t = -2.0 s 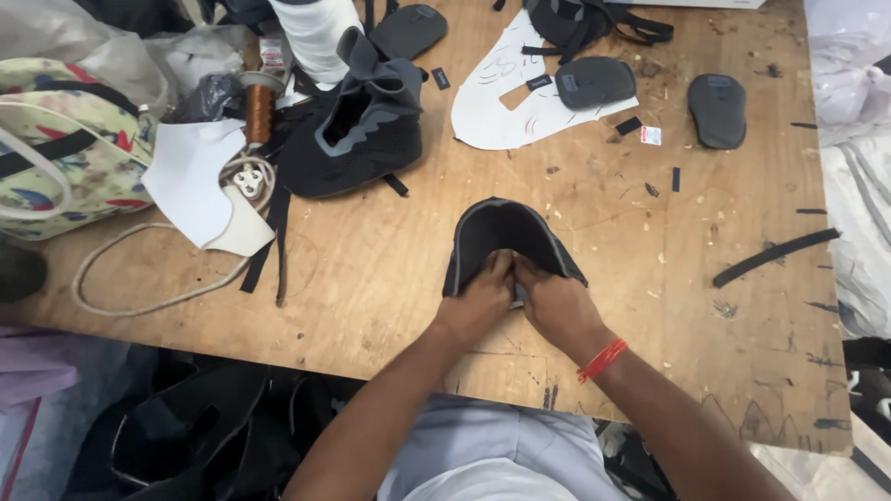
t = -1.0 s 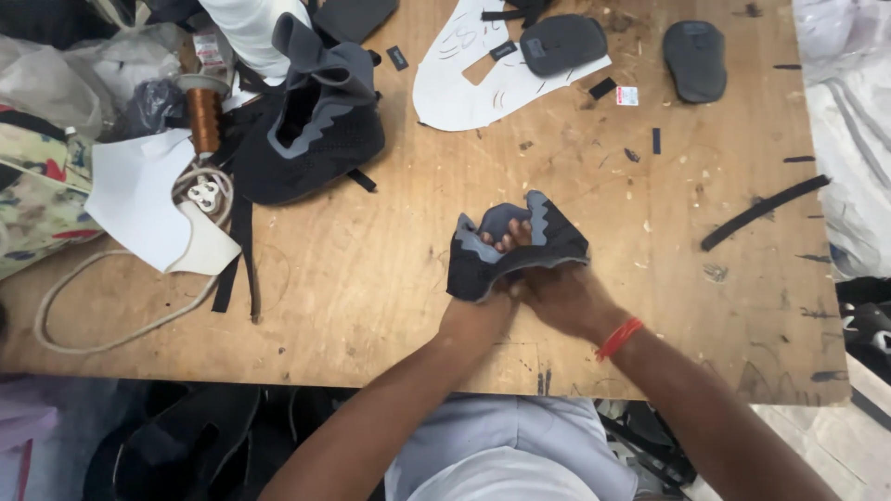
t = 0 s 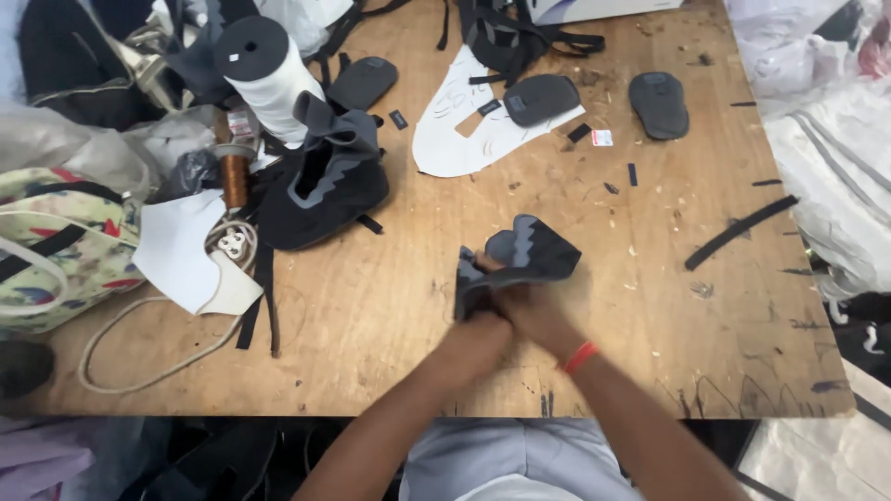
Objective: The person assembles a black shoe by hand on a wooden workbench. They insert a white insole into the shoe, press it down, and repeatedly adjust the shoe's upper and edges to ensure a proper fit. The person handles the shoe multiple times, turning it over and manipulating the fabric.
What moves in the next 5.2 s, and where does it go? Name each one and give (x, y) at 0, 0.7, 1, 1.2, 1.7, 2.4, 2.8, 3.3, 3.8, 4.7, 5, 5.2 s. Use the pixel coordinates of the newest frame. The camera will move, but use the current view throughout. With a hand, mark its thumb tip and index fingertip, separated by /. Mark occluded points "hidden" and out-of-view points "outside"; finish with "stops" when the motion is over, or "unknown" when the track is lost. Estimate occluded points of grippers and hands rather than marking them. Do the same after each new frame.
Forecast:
black shoe upper with grey trim: (518, 264) (422, 284) (439, 287) (441, 292) (449, 276) (435, 272) (441, 278) (444, 282) (458, 295) (461, 278) (476, 263) (474, 260)
left hand: (503, 342)/(510, 331) (451, 293)/(446, 282) (454, 289)/(451, 264) (457, 308)/(460, 268) (465, 254)/(464, 250) (460, 270)/(468, 252) (453, 284)/(457, 275) (444, 310)/(444, 280) (467, 349)/(463, 314) (467, 314)/(463, 293) (445, 285)/(445, 267) (442, 281)/(441, 266)
right hand: (492, 289)/(480, 270) (473, 289)/(473, 283) (491, 292)/(483, 280) (488, 298)/(477, 284) (505, 288)/(498, 284) (482, 298)/(472, 285) (473, 318)/(468, 292) (448, 353)/(453, 295) (443, 313)/(429, 288) (482, 338)/(468, 336) (471, 288)/(456, 268) (461, 278)/(445, 258)

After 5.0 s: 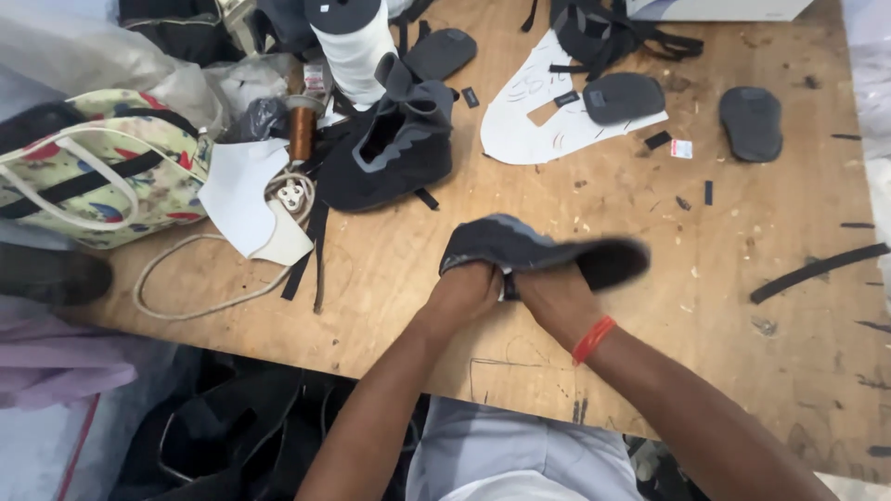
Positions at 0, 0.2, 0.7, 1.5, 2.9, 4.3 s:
black shoe upper with grey trim: (536, 253) (534, 250) (543, 258) (550, 255) (551, 274) hidden
left hand: (500, 270)/(503, 252) (497, 267)/(497, 251) (493, 273)/(503, 249) (498, 285)/(517, 259) (558, 356)/(533, 289) (382, 196)/(393, 170)
right hand: (528, 278)/(514, 255) (519, 267)/(506, 244) (528, 271)/(518, 261) (540, 261)/(533, 248) (560, 325)/(537, 310) (581, 402)/(565, 391)

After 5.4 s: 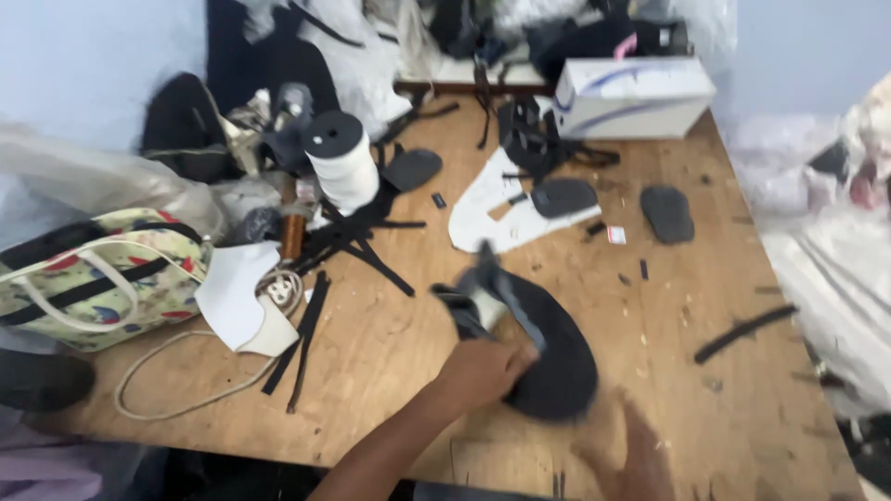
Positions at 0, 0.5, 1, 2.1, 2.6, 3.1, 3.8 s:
black shoe upper with grey trim: (532, 341) (544, 446) (535, 395) (520, 311) (526, 319) (516, 314) (529, 306)
left hand: (532, 366)/(513, 374) (504, 377)/(502, 333) (485, 270)/(472, 247) (499, 351)/(504, 322) (501, 370)/(503, 350) (526, 357)/(515, 326) (511, 371)/(504, 336)
right hand: (587, 473)/(614, 428) (617, 446)/(591, 410) (591, 377)/(568, 342) (534, 338)/(525, 315) (529, 347)/(532, 324) (516, 337)/(518, 334) (525, 341)/(532, 342)

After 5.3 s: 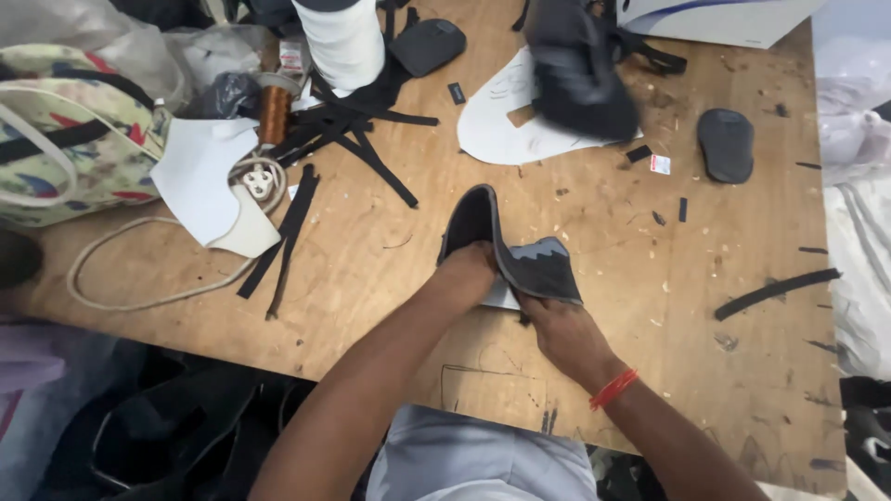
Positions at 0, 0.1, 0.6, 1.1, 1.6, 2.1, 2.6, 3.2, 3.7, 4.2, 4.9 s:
black shoe upper with grey trim: (504, 253) (499, 255) (517, 289) (507, 264) (524, 265) (533, 299) (542, 288) (531, 291) (470, 277) (459, 288) (471, 268)
left hand: (494, 269)/(501, 259) (488, 280)/(489, 271) (492, 336)/(501, 312) (501, 312)/(509, 277) (493, 305)/(504, 285) (500, 333)/(507, 301) (498, 356)/(497, 351) (537, 333)/(525, 292) (472, 302)/(475, 263) (470, 309)/(486, 272) (494, 274)/(498, 254)
right hand: (541, 319)/(519, 288) (538, 314)/(524, 300) (531, 305)/(518, 267) (526, 306)/(520, 276) (534, 307)/(529, 277) (528, 326)/(517, 284) (535, 283)/(534, 265) (506, 302)/(505, 273) (503, 288)/(501, 286) (504, 299)/(493, 275) (519, 296)/(522, 295)

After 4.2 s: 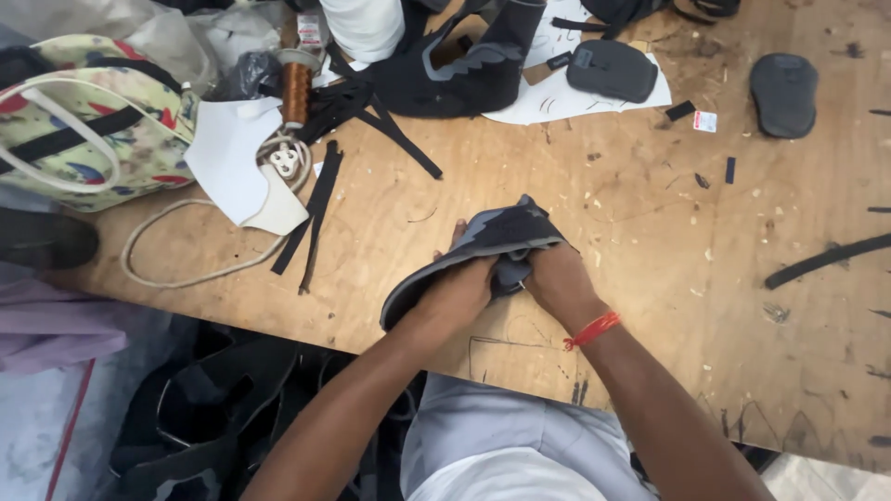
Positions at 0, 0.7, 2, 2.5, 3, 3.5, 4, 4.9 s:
black shoe upper with grey trim: (480, 250) (494, 230) (506, 249) (502, 236) (510, 246) (478, 259) (530, 245) (548, 237)
left hand: (491, 272)/(509, 234) (518, 236)/(522, 214) (509, 270)/(521, 241) (483, 271)/(489, 253) (495, 313)/(498, 293) (520, 312)/(531, 277) (512, 289)/(511, 254) (499, 258)/(503, 241)
right hand: (527, 261)/(516, 237) (544, 259)/(548, 257) (512, 302)/(522, 259) (505, 302)/(505, 252) (502, 282)/(495, 255) (522, 245)/(508, 214) (500, 313)/(487, 302) (525, 247)/(526, 219)

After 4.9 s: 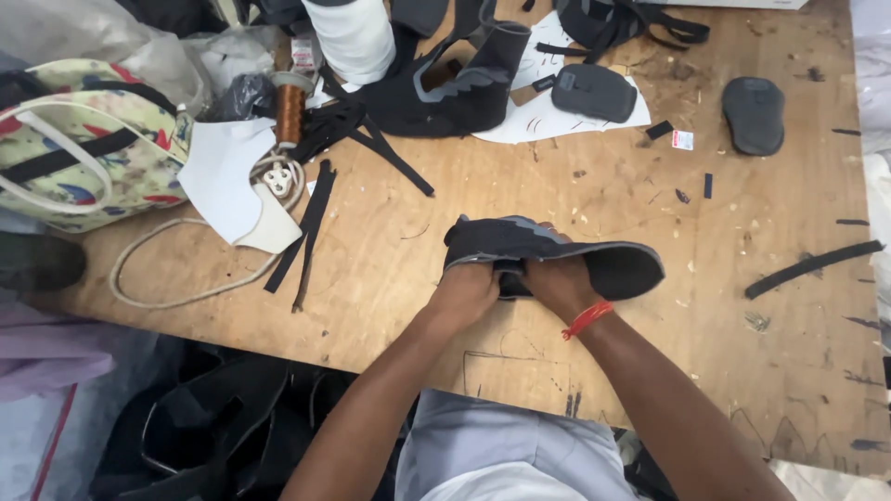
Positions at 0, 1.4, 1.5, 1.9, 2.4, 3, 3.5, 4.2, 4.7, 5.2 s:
black shoe upper with grey trim: (543, 253) (542, 261) (542, 262) (550, 248) (532, 244) (433, 380) hidden hidden hidden hidden
black shoe upper with grey trim: (445, 90) (445, 90) (445, 90) (445, 90) (445, 90) (445, 90) (476, 55) (595, 345) (596, 415) (496, 260)
left hand: (496, 274)/(499, 258) (522, 327)/(509, 271) (527, 332)/(511, 269) (547, 349)/(528, 270) (538, 357)/(526, 308) (441, 349)/(458, 337) (462, 103)/(462, 64) (590, 334)/(571, 318) (557, 202)/(553, 152) (521, 300)/(523, 257)
right hand: (521, 263)/(521, 236) (541, 288)/(527, 270) (545, 300)/(526, 283) (549, 273)/(533, 258) (503, 300)/(480, 278) (529, 387)/(512, 373) unknown

